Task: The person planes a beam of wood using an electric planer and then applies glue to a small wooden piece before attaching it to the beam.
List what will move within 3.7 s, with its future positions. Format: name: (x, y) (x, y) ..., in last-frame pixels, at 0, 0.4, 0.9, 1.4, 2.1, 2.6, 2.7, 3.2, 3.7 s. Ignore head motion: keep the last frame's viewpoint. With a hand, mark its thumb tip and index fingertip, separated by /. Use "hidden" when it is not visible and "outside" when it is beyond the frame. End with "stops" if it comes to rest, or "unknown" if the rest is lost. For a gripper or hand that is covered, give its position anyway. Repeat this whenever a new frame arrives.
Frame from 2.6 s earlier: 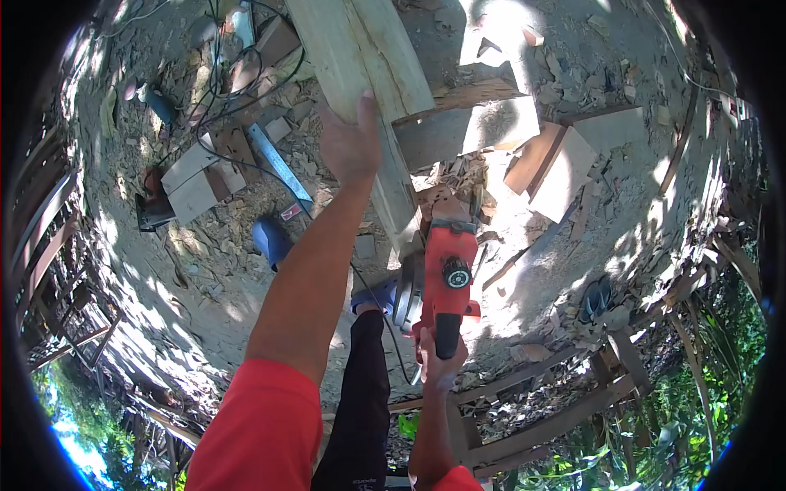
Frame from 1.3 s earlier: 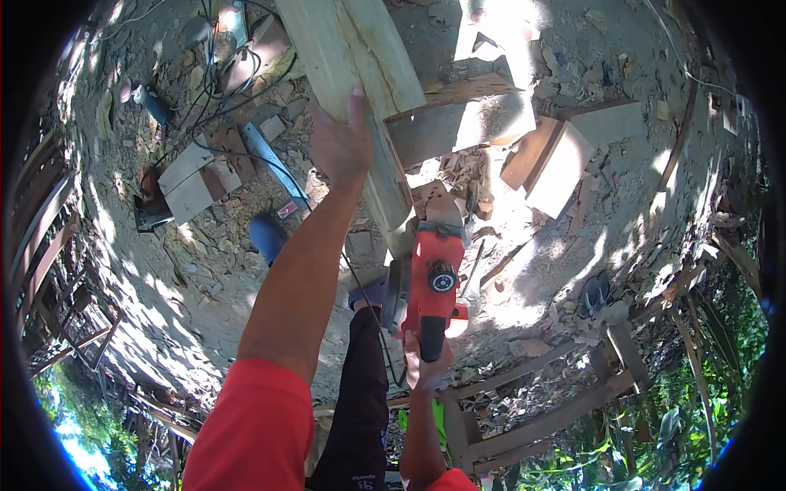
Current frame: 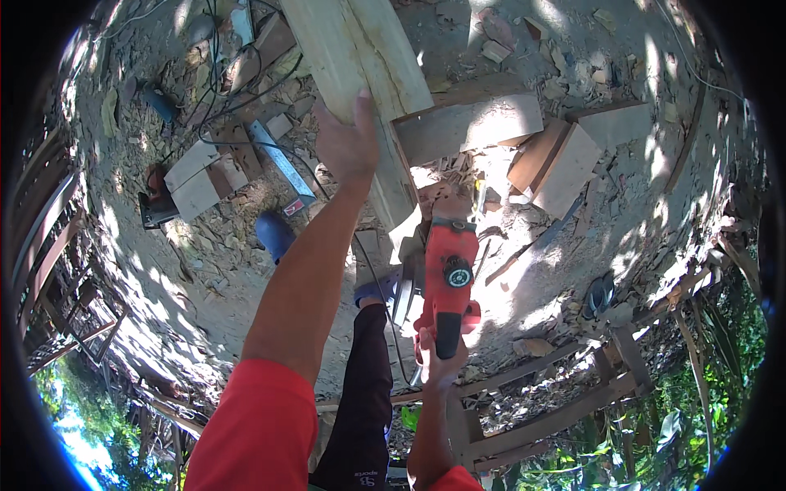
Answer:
red electric planer: (446, 280) (453, 250) (451, 235) (447, 261) (500, 287) (429, 275) (427, 275) (452, 245) (497, 246)
right hand: (420, 330)/(431, 327) (428, 298)/(435, 306) (428, 283)/(435, 285) (424, 310)/(431, 316) (498, 328)/(495, 331) (403, 317)/(404, 323) (399, 313)/(401, 319) (426, 282)/(428, 292) (489, 283)/(487, 288)

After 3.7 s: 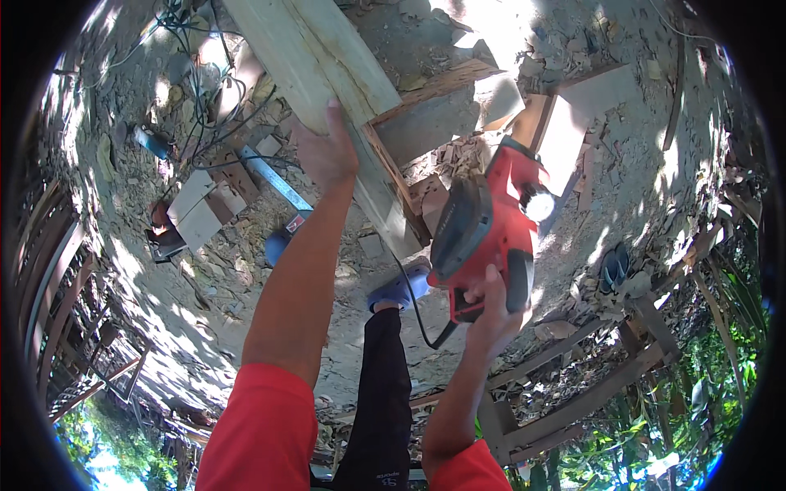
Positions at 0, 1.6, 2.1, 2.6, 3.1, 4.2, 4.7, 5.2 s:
red electric planer: (491, 231) (440, 309) (439, 316) (438, 324) stops
metal try square: (280, 184) (280, 184) (281, 183) (268, 244) (441, 215) stops
left hand: (336, 100)/(298, 111) (274, 209)/(268, 203) (302, 213)/(292, 199) (234, 285)/(225, 266) (365, 266)/(353, 247) (373, 260)/(364, 243) (378, 260)/(371, 244) (372, 258)/(372, 242)
right hand: (489, 269)/(488, 274) (443, 323)/(459, 320) (405, 272)/(418, 255) (377, 267)/(389, 250) (381, 272)/(389, 259) (380, 264)/(385, 252) stops

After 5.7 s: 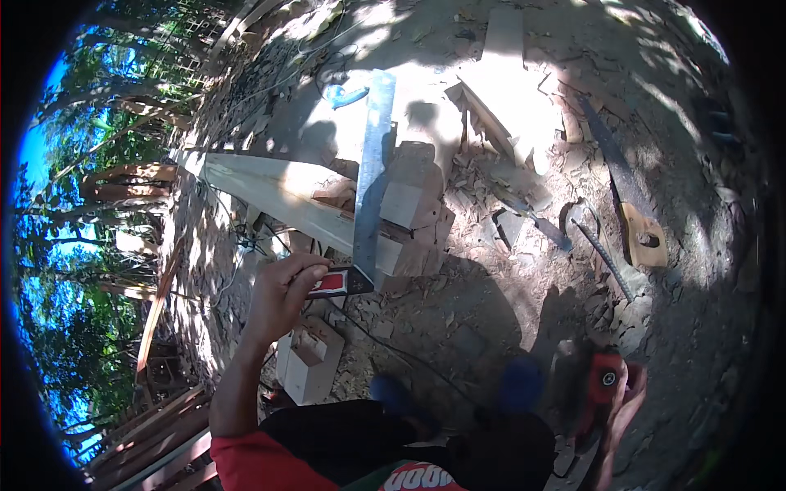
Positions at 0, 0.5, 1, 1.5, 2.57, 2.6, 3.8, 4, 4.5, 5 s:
red electric planer: (604, 387) (612, 376) (600, 386) (484, 183) (410, 201) (408, 202) (319, 175) (377, 116) (609, 404) (620, 382)
metal try square: (371, 196) (386, 301) stops
left hand: (315, 271)/(320, 265) (389, 334)/(392, 326) (372, 294)/(371, 289) (308, 174)/(285, 175) (312, 174)/(287, 175) (312, 174)/(288, 175) (312, 175)/(288, 176) (312, 172)/(288, 174) (362, 187)/(333, 158) (417, 272)/(398, 204)
right hand: (620, 369)/(620, 371) (600, 391)/(607, 390) (585, 411)/(589, 411) (546, 233)/(559, 218) (453, 222)/(479, 215) (451, 221)/(475, 216) (357, 158)/(378, 154) (420, 96)/(454, 89) (625, 403)/(620, 419) (622, 394)/(617, 407)

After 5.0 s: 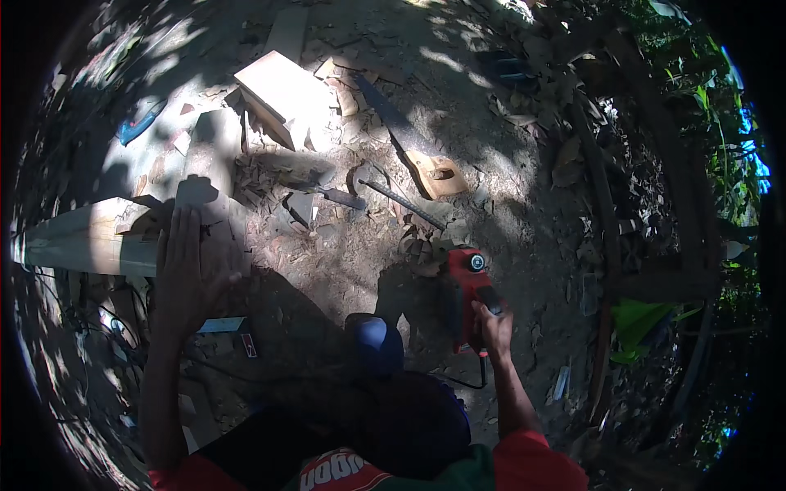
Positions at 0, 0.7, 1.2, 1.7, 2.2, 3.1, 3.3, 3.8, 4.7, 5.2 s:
red electric planer: (468, 295) (457, 311) (456, 310) (444, 313) (444, 313) (444, 313) (444, 313) (444, 313) hidden hidden
white glue bottle: hidden hidden (315, 140) (315, 140) (315, 140) (315, 140) (315, 140) (315, 140) (325, 142) (331, 154)
long notched wooden beam: (111, 237) (111, 237) (111, 237) (111, 237) (111, 237) (111, 237) (100, 249) (90, 253) (109, 248) (106, 244)
left hand: (227, 275)/(190, 212) (245, 337)/(227, 286) (260, 307)/(226, 258) (192, 277)/(155, 234) (184, 284)/(159, 233) (222, 310)/(198, 272) (186, 287)/(151, 232) (190, 267)/(156, 219) (183, 298)/(150, 245) (189, 294)/(159, 236)
right hand: (477, 304)/(480, 316) (461, 337)/(464, 329) (467, 314)/(482, 299) (363, 339)/(375, 349) (359, 335)/(371, 349) (355, 332)/(368, 345) (331, 263)/(340, 270) (318, 184)/(338, 185) (320, 157)/(334, 141) (328, 163)/(334, 155)

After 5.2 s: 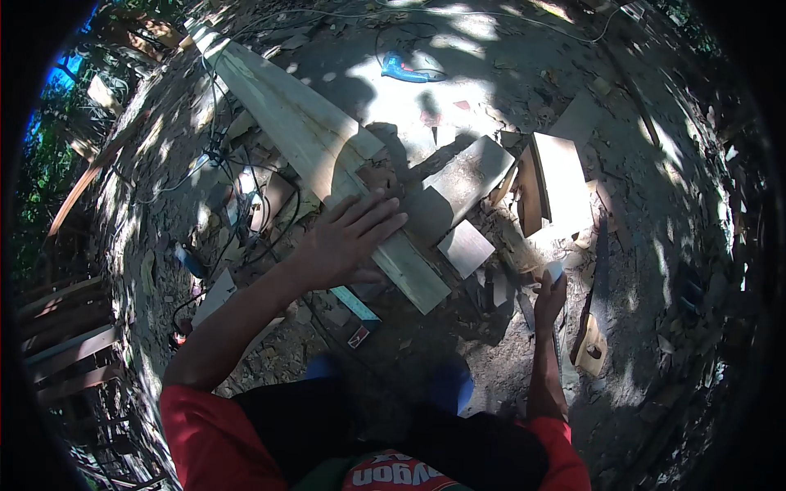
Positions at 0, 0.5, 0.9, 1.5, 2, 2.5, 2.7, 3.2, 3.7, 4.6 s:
white glue bottle: (554, 271) (501, 325) (477, 302) (468, 294) (463, 287) (458, 284) (458, 285) (537, 309) (550, 253) (541, 246)
left hand: (376, 281)/(401, 217) (382, 278)/(417, 229) (380, 277)/(410, 238) unknown
right hand: (544, 272)/(550, 267) (500, 332)/(500, 315) (478, 310)/(480, 300) (464, 303)/(474, 295) (456, 296)/(472, 289) (451, 293)/(468, 284) (454, 293)/(469, 285) (534, 309)/(539, 298) (547, 255)/(544, 252) (426, 305)/(448, 255)

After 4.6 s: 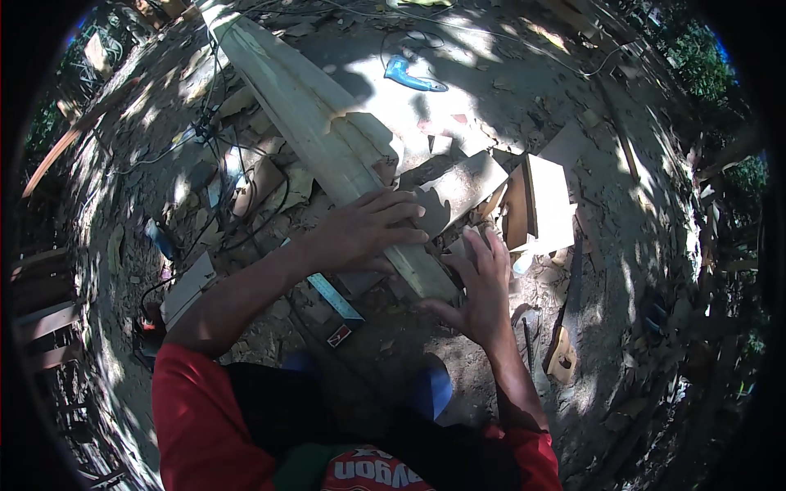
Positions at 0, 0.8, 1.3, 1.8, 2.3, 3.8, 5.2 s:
left hand: (387, 271)/(424, 239) (392, 278)/(422, 229) (386, 286)/(413, 246) (390, 266)/(409, 249) (388, 281)/(419, 240) (387, 285)/(425, 239) (392, 287)/(425, 235)
right hand: (423, 305)/(450, 258) (411, 306)/(439, 260) (407, 315)/(435, 270) (407, 315)/(435, 273) (412, 303)/(438, 265) (403, 375)/(410, 373) (402, 368)/(409, 372)

